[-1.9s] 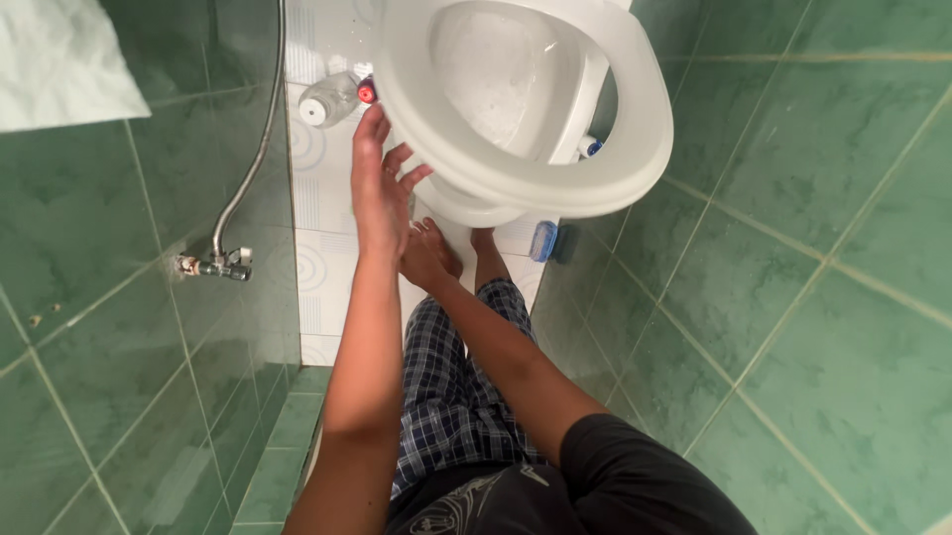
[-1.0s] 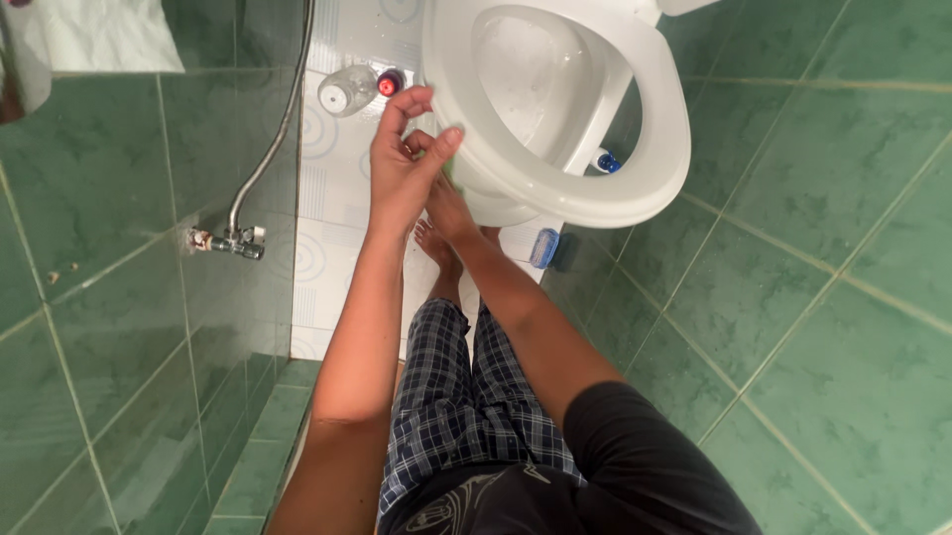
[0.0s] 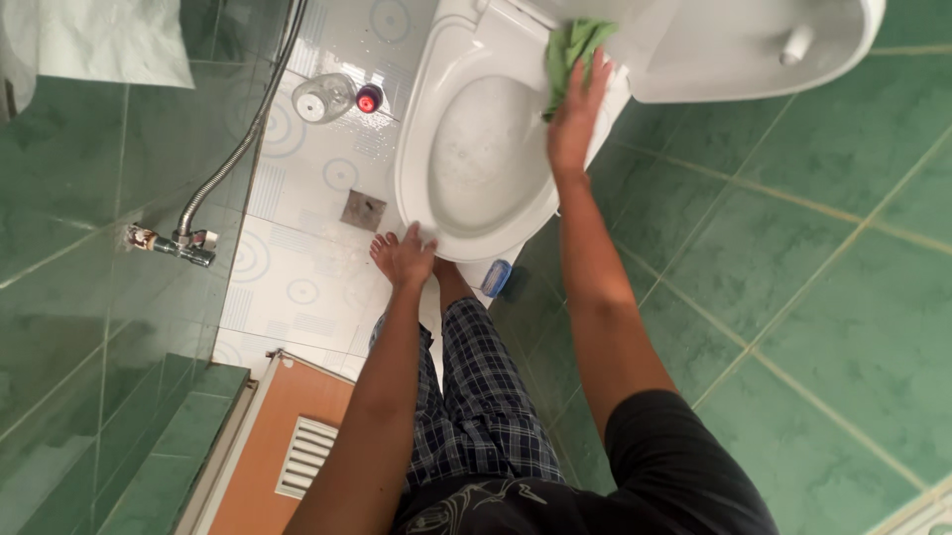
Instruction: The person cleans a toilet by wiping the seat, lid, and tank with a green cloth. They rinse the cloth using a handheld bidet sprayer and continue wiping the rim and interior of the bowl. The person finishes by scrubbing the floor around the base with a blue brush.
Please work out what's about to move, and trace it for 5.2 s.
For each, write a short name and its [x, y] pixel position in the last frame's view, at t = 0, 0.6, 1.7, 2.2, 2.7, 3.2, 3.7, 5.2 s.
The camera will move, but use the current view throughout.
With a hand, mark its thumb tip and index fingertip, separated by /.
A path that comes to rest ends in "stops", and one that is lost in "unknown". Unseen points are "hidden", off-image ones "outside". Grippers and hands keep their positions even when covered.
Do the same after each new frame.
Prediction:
green cloth: [573, 56] [397, 130] [481, 18] [589, 91] [561, 38] [563, 55] [551, 72] [464, 244]
left hand: [431, 245]/[411, 227] [432, 254]/[417, 235] [453, 237]/[428, 208] [459, 231]/[430, 195] [453, 231]/[427, 196] [450, 236]/[418, 198] [449, 236]/[424, 196] [392, 247]/[387, 227]
right hand: [572, 106]/[579, 54] [424, 146]/[396, 126] [471, 73]/[461, 26] [572, 141]/[571, 93] [558, 82]/[556, 39] [569, 115]/[554, 61] [566, 127]/[538, 89] [451, 285]/[444, 244]

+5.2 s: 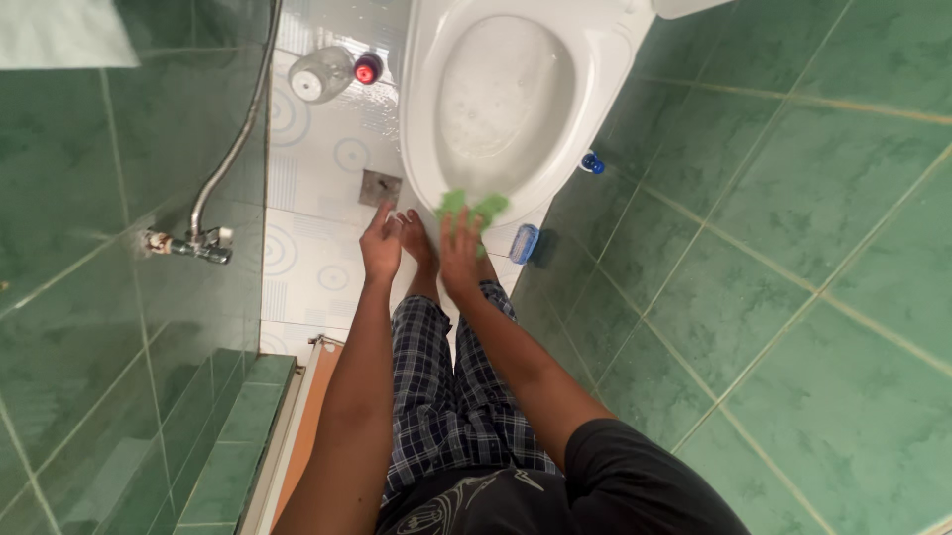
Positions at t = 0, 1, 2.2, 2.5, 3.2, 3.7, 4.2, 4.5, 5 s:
green cloth: [472, 210] [513, 208] [548, 75] [661, 23] outside outside outside outside outside
left hand: [395, 221]/[388, 201] [383, 224]/[382, 209] [584, 92]/[570, 82] [504, 67]/[500, 41] [477, 110]/[480, 95] [476, 129]/[481, 113] [479, 114]/[485, 100] [499, 119]/[506, 107] [510, 124]/[517, 111]
right hand: [462, 255]/[450, 212] [526, 242]/[493, 219] [578, 115]/[560, 99] [696, 42]/[690, 24] outside outside outside outside [935, 7]/outside

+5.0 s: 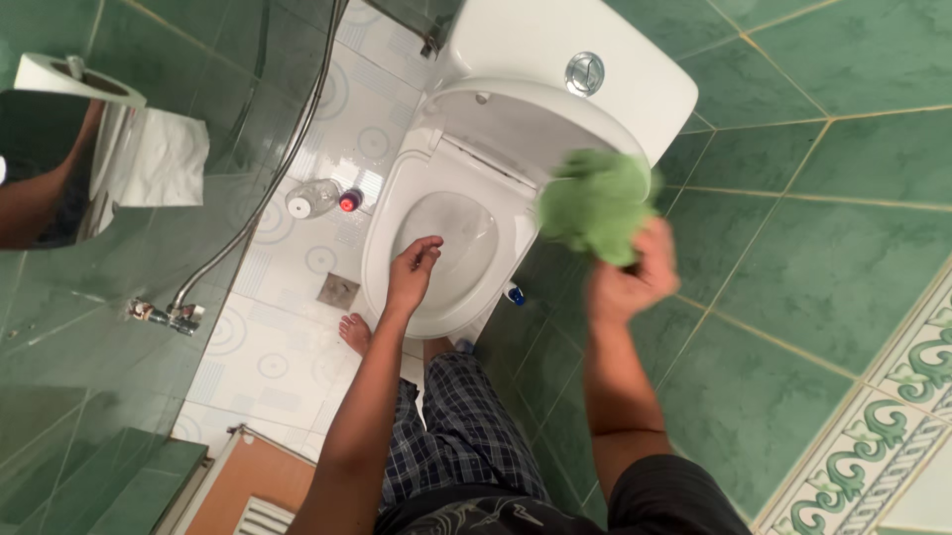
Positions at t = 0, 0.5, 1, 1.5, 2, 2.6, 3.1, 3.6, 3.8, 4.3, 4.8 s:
green cloth: [598, 204] [568, 95] [584, 91] [598, 186] [477, 135] [443, 141] [545, 193] [574, 211] [543, 208] [518, 206] [497, 191]
white toilet lid: [528, 137] [528, 137] [528, 137] [528, 137] [559, 148] [555, 142] [539, 143] [543, 146] [544, 148] [538, 150] [547, 154]
left hand: [434, 250]/[440, 242] [439, 252]/[445, 245] [411, 241]/[419, 233] [460, 194]/[467, 173] [444, 134]/[464, 110] [437, 136]/[455, 114] [469, 147]/[485, 136] [468, 144]/[472, 119] [469, 141]/[472, 113] [472, 145]/[481, 133] [468, 154]/[482, 148]
right hand: [603, 222]/[618, 212] [561, 127]/[539, 108] [597, 149]/[577, 131] [614, 190]/[626, 167] [491, 134]/[494, 121] [448, 122]/[445, 101] [562, 194]/[556, 181] [591, 217]/[588, 202] [566, 209]/[563, 198] [540, 210]/[534, 195] [491, 203]/[489, 191]

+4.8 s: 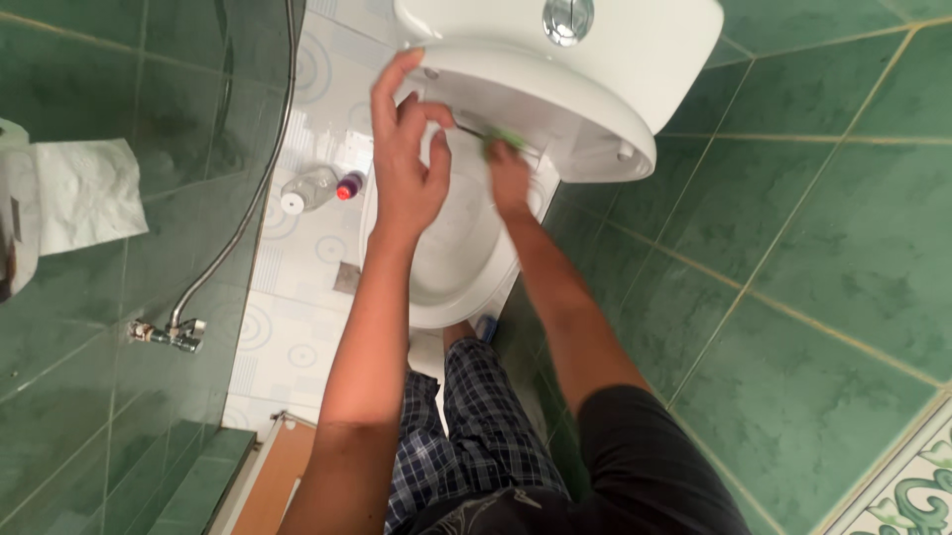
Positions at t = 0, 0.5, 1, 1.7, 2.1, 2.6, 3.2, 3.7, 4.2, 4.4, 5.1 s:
green cloth: [503, 144] [501, 213] [594, 262] [467, 218] [382, 265] [356, 215] [365, 105] [462, 140] [498, 156] [505, 162] [527, 231]
white toilet lid: [535, 110] [548, 100] [440, 245] [416, 211] stops
left hand: [430, 137]/[444, 127] [442, 101]/[426, 32] [356, 325]/[361, 322] [395, 308]/[364, 282] [412, 295]/[376, 276] [420, 309]/[401, 288] [420, 245]/[400, 209] [434, 249]/[405, 203] [432, 249]/[406, 203] stops
right hand: [498, 158]/[493, 146] [500, 238]/[493, 221] [618, 260]/[610, 243] [492, 219]/[479, 204] [402, 294]/[386, 275] [383, 236]/[353, 226] [379, 136]/[374, 111] [466, 165]/[466, 150] [505, 176]/[506, 166] [518, 164]/[519, 166] [526, 201]/[532, 205]

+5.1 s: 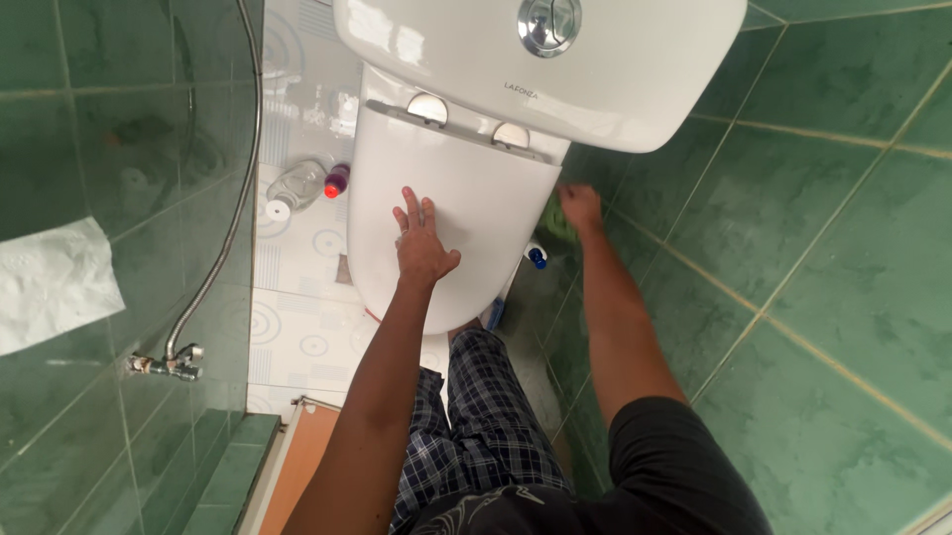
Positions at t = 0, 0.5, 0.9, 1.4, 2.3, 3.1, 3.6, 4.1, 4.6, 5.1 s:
green cloth: [559, 217] [738, 58] outside outside [454, 86] [462, 103] [407, 258] [297, 389] [249, 382] [290, 352]
left hand: [453, 257]/[423, 200] [458, 245]/[433, 197] [451, 239]/[442, 216] [388, 230]/[381, 213] [435, 228]/[408, 194] [422, 235]/[397, 200] [395, 216]/[406, 208] [291, 332]/[320, 316] [225, 345]/[243, 359] [254, 332]/[278, 326]
right hand: [559, 183]/[564, 186] [710, 125]/[746, 84] outside [620, 0]/outside [458, 114]/[434, 83] [497, 127]/[467, 117] [429, 257]/[408, 258] [263, 436]/[251, 423] [250, 355]/[233, 363] [295, 330]/[289, 318]

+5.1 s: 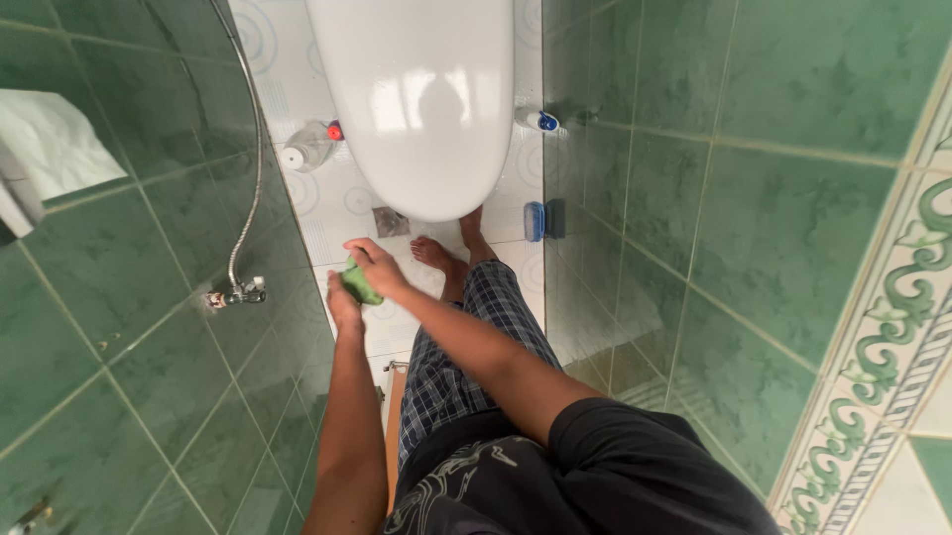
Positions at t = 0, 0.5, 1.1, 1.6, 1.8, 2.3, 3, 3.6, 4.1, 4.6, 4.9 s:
green cloth: [360, 281] [383, 237] [457, 205] [451, 197] [451, 156] stops
blue scrub brush: [534, 221] [534, 221] [534, 221] [534, 221] [534, 221] [534, 221] [534, 221] [560, 240] [481, 232] [473, 236] [459, 201]
left hand: [327, 269]/[345, 267] [363, 257]/[349, 237] [464, 239]/[424, 177] [437, 212]/[435, 184] [422, 207]/[407, 175] [397, 247]/[390, 236] [435, 272]/[433, 269] [447, 271]/[447, 268] [439, 247]/[436, 244] [437, 251]/[434, 249] [437, 264]/[434, 262]
right hand: [357, 253]/[350, 247] [409, 250]/[401, 171] [479, 213]/[450, 156] [470, 219]/[451, 165] [472, 171]/[469, 139] [514, 209]/[525, 184] [530, 241]/[543, 223] [523, 230]/[535, 215] [483, 247]/[466, 222] [472, 243]/[452, 238] [461, 224]/[442, 217]

